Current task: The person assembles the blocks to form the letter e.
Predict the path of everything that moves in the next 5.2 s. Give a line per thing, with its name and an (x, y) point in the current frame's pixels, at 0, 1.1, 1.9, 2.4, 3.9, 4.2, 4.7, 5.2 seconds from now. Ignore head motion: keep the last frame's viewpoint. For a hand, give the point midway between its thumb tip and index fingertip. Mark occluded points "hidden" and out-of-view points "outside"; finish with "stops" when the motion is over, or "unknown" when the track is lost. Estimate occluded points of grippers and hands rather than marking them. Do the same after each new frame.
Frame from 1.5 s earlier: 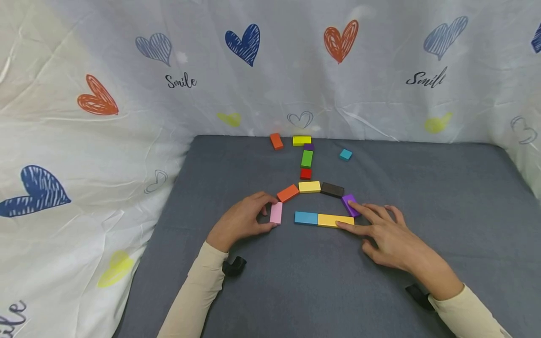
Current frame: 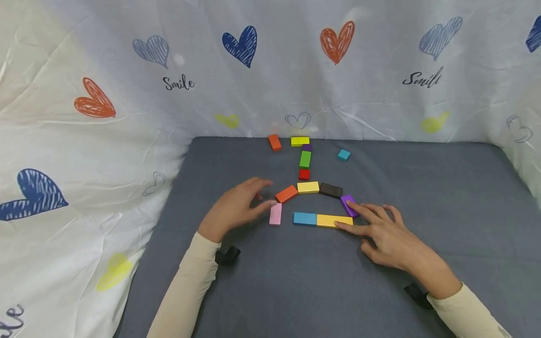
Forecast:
small teal block: (344, 154) (344, 154) (346, 154) (338, 152) (289, 211) (290, 214) stops
left hand: (273, 196) (343, 151) (344, 156) (338, 155) (287, 211) (287, 215) (288, 215) (290, 217)

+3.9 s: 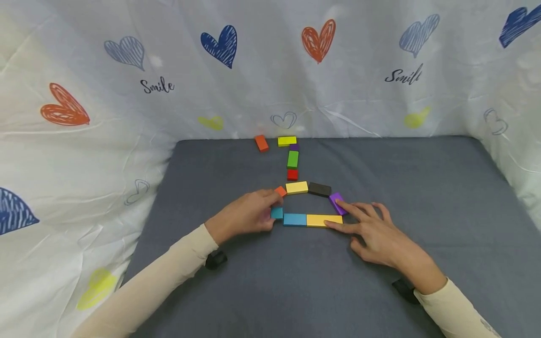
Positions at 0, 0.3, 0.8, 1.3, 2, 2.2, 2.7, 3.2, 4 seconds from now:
left hand: (275, 214) (275, 217) (277, 217) (279, 219) (279, 209) (276, 198) (275, 188) (264, 157) (253, 144)

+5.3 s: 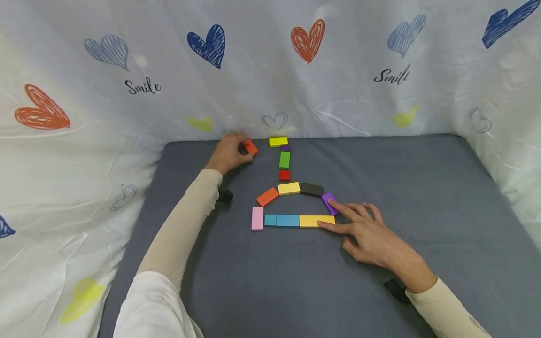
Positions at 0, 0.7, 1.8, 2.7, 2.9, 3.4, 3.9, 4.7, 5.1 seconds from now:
orange block: (250, 147) (243, 152) (260, 210) (260, 243) stops
left hand: (248, 150) (241, 155) (255, 213) (257, 245) stops

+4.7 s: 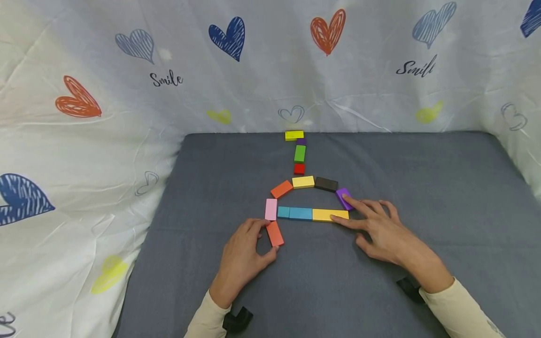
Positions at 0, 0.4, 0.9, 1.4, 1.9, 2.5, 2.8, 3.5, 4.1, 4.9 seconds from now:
green block: (300, 154) (300, 154) (300, 154) (300, 154) (300, 154) (300, 154) (300, 154) (300, 153) (297, 148) (290, 180)
left hand: (271, 236) (271, 236) (255, 217) (264, 164) (290, 150) (299, 152) (300, 155) (300, 152) (295, 149) (290, 183)

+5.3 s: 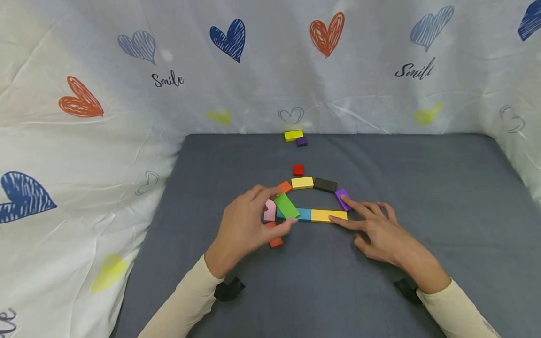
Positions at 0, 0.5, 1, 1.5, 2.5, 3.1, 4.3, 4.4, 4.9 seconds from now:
green block: (287, 207) (281, 230) (287, 250) (290, 258) stops
left hand: (284, 209) (280, 233) (285, 254) (288, 268) (287, 269) (285, 273) (265, 144) (268, 137) (284, 132)

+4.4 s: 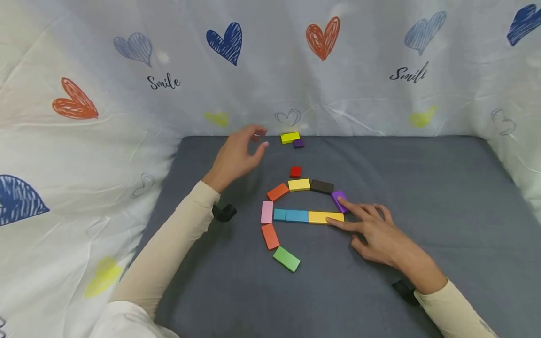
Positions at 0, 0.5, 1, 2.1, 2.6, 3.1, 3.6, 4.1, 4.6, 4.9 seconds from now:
bright yellow block: (290, 137) (290, 137) (292, 137) (293, 135) (305, 144) (320, 173) (324, 200) (328, 242) (324, 263) (319, 266)
left hand: (265, 139) (280, 134) (286, 141) (287, 137) (294, 149) (308, 178) (314, 203) (318, 236) (316, 259) (313, 263)

